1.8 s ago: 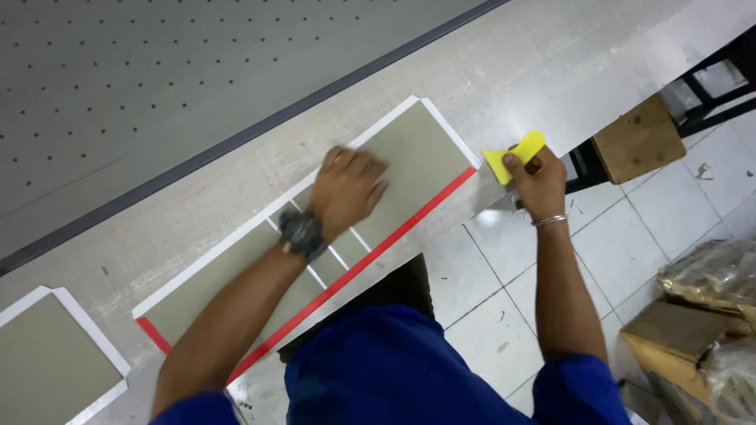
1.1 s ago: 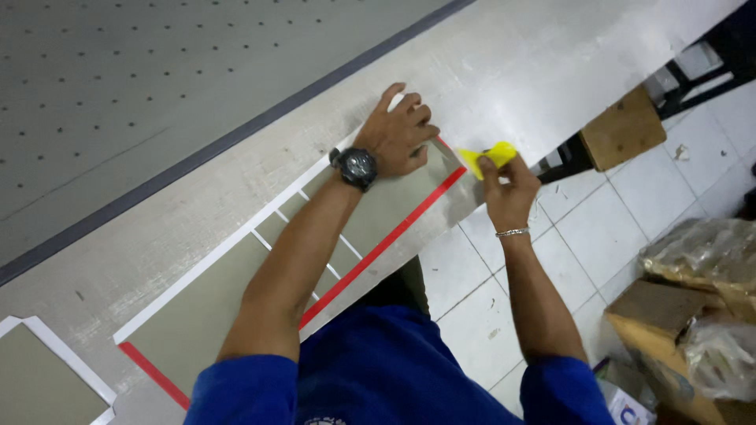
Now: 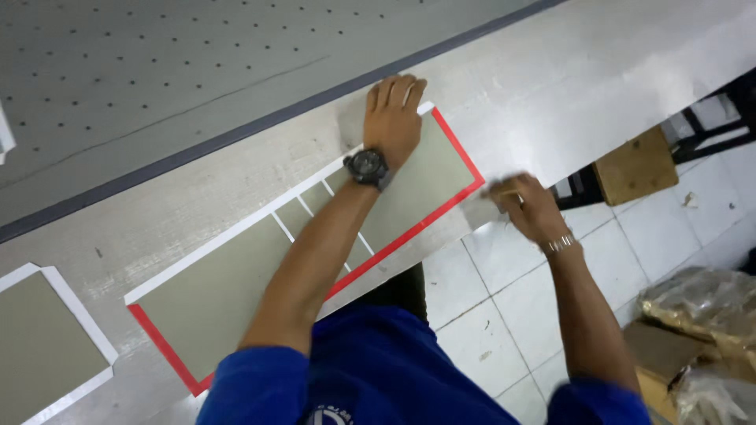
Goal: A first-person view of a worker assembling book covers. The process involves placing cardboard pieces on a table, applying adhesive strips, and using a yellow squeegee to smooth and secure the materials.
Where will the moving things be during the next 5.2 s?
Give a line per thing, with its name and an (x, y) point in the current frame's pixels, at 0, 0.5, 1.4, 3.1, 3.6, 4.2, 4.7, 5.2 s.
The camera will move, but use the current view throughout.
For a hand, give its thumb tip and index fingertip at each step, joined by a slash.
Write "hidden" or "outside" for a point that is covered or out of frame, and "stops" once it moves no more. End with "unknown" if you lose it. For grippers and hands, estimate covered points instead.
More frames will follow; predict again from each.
yellow squeegee: (506, 192) (430, 84) (404, 186) (337, 46) (120, 291) (239, 223) (336, 177) (365, 154)
red book cover with grey boards: (319, 230) (317, 240) (310, 244) (291, 259) (291, 259) (291, 259) (309, 254) (304, 258)
red book cover with grey boards: (5, 132) (5, 132) (5, 132) (117, 85) outside outside outside outside
left hand: (413, 111)/(423, 82) (389, 191)/(336, 147) (376, 229)/(353, 183) outside unknown
right hand: (497, 193)/(493, 194) (427, 97)/(421, 82) (409, 191)/(395, 189) (328, 45)/(335, 40) (101, 298)/(126, 282) (235, 233)/(235, 217) (332, 183)/(326, 183) (377, 156)/(360, 156)

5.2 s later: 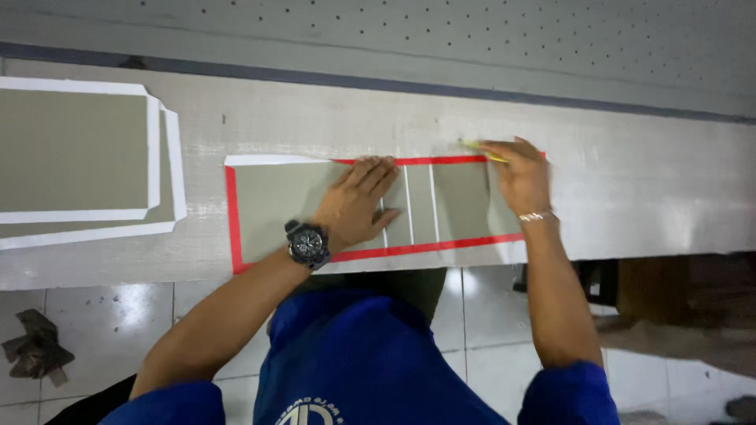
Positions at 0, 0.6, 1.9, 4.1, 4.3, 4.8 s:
yellow squeegee: (484, 150) (390, 172) (409, 159) outside (419, 22) (197, 192)
red book cover with grey boards: (408, 205) (405, 205) (471, 187) outside outside outside
red book cover with grey boards: (94, 230) (94, 230) (94, 230) (94, 230) (94, 230) outside
red book cover with grey boards: (71, 151) (71, 151) (71, 151) outside outside outside
left hand: (397, 213)/(395, 171) (392, 202)/(384, 172) (392, 175)/(393, 141) (68, 98)/(58, 73) (47, 100)/(45, 63) (93, 91)/(80, 91)
right hand: (492, 157)/(480, 149) (395, 180)/(392, 170) (417, 166)/(404, 159) (667, 39)/(690, 12) (428, 1)/(426, 15) (206, 181)/(177, 180)

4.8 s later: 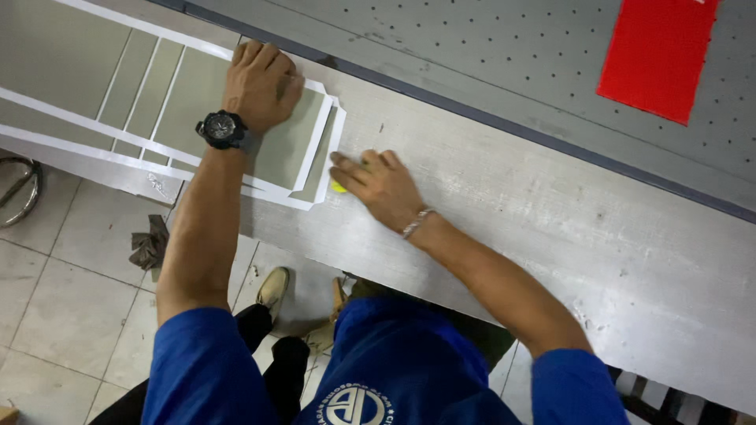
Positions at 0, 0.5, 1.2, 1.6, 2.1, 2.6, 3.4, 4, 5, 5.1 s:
yellow squeegee: (340, 183) (449, 235) (724, 407) (708, 373) (671, 305) (644, 329) (752, 289) outside (650, 240) (603, 237)
red book cover with grey boards: (142, 156) (315, 177) (528, 249) (511, 246) (503, 247) (506, 244) (515, 245) (516, 245) (508, 248) (510, 249)
red book cover with grey boards: (139, 89) (133, 86) (262, 140) stops
left hand: (298, 78)/(288, 75) (272, 53)/(274, 56) (515, 137)/(541, 125) (647, 291)/(663, 281) (672, 294)/(706, 303) (691, 277)/(696, 285) (632, 276)/(627, 225) (632, 271)/(628, 233) (586, 279)/(606, 241) (576, 267)/(596, 239)
right hand: (350, 176)/(330, 168) (462, 235)/(433, 223) (728, 401)/(730, 396) (702, 356)/(709, 357) (661, 315)/(668, 300) (620, 339)/(631, 318) (740, 278)/(740, 271) outside (644, 251)/(640, 240) (601, 255)/(601, 245)

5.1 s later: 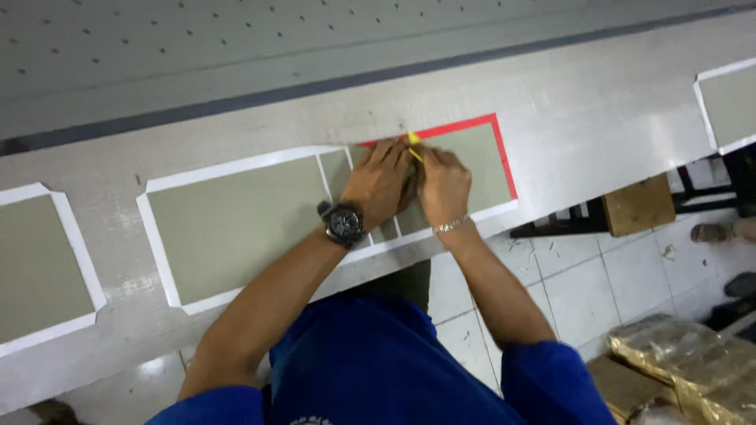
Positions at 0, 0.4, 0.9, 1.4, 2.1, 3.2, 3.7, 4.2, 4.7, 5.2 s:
yellow squeegee: (415, 145) (438, 123) (369, 142) (489, 109) (291, 189) (178, 195) (528, 130) (523, 173) (573, 247) (512, 230)
red book cover with grey boards: (359, 202) (358, 199) (360, 197) (357, 198) (329, 211) (350, 209) (361, 203) (352, 189) (359, 192) (368, 196)
left hand: (411, 183)/(410, 150) (359, 193)/(335, 145) (338, 202)/(324, 163) (320, 186)/(320, 167) (267, 202)/(244, 174) (188, 241)/(149, 202) (275, 200)/(205, 146) (432, 201)/(411, 125) unknown
right hand: (422, 161)/(417, 153) (425, 128)/(420, 123) (383, 142)/(360, 144) (484, 118)/(494, 118) (297, 197)/(285, 197) (170, 203)/(180, 193) (531, 123)/(535, 130) (518, 170)/(543, 165) (575, 241)/(579, 244) (507, 230)/(513, 224)

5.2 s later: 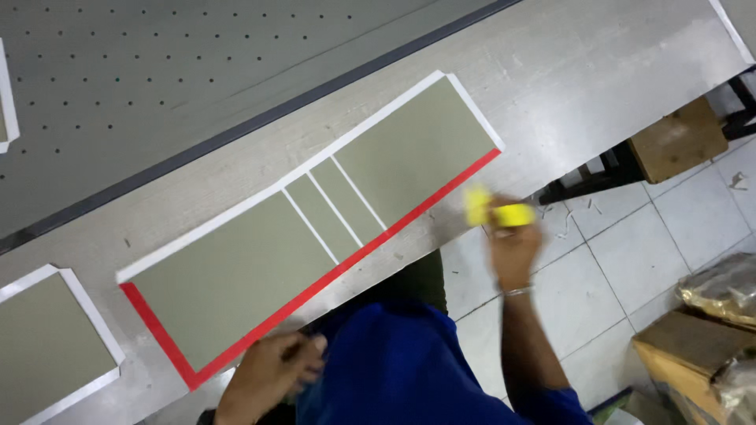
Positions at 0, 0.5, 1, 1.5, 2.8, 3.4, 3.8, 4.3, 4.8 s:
yellow squeegee: (496, 211) (524, 140) (515, 149) (448, 173) (460, 115) (454, 132) (502, 126) (422, 133) (338, 190)
red book cover with grey boards: (334, 209) (338, 209) (340, 255) (337, 250) (333, 218) (326, 207) (322, 209) (314, 209) (312, 217)
left hand: (318, 331)/(321, 350) (349, 248)/(349, 214) (414, 150)/(435, 102) (436, 129)/(442, 125) (414, 179)/(387, 146) (408, 184)/(386, 153) (395, 195)/(383, 156) (325, 208)/(294, 161) (305, 216)/(277, 182)
right hand: (491, 212)/(495, 204) (514, 138)/(525, 144) (499, 149)/(508, 148) (453, 181)/(444, 168) (453, 122)/(450, 113) (457, 140)/(445, 138) (490, 144)/(490, 134) (407, 144)/(406, 139) (346, 181)/(334, 186)

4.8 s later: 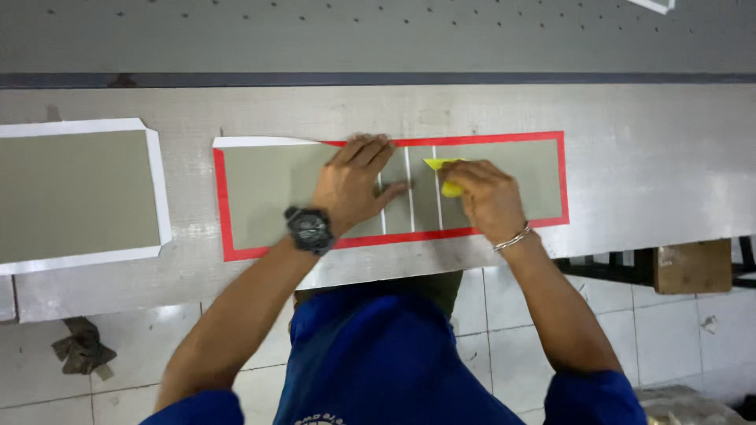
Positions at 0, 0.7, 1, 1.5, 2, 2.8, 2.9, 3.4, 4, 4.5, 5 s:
yellow squeegee: (448, 175) (488, 129) (416, 109) (356, 146) (278, 145) (638, 155) (616, 165) outside (446, 28) (611, 250) (563, 177)
red book cover with grey boards: (410, 189) (390, 193) (371, 198) (352, 208) (353, 212) (413, 190) (415, 191) outside outside outside outside
red book cover with grey boards: (73, 196) (73, 196) (73, 196) (73, 196) (73, 196) (73, 196) (73, 196) (24, 198) (167, 185) (354, 195) (358, 201)
left hand: (405, 185)/(395, 142) (374, 169)/(380, 150) (330, 174)/(314, 126) (309, 181)/(308, 152) (231, 173)/(234, 146) (255, 150)/(242, 141) (251, 145)/(242, 148) (12, 142)/outside (249, 189)/(210, 164) (459, 182)/(450, 162) (512, 172)/(553, 145)
right hand: (461, 170)/(445, 169) (484, 130)/(491, 131) (404, 121)/(412, 129) (364, 152)/(350, 152) (284, 146)/(267, 142) (636, 150)/(638, 160) (615, 158)/(612, 162) outside (455, 27)/(452, 23) (608, 237)/(612, 236) (550, 172)/(554, 175)

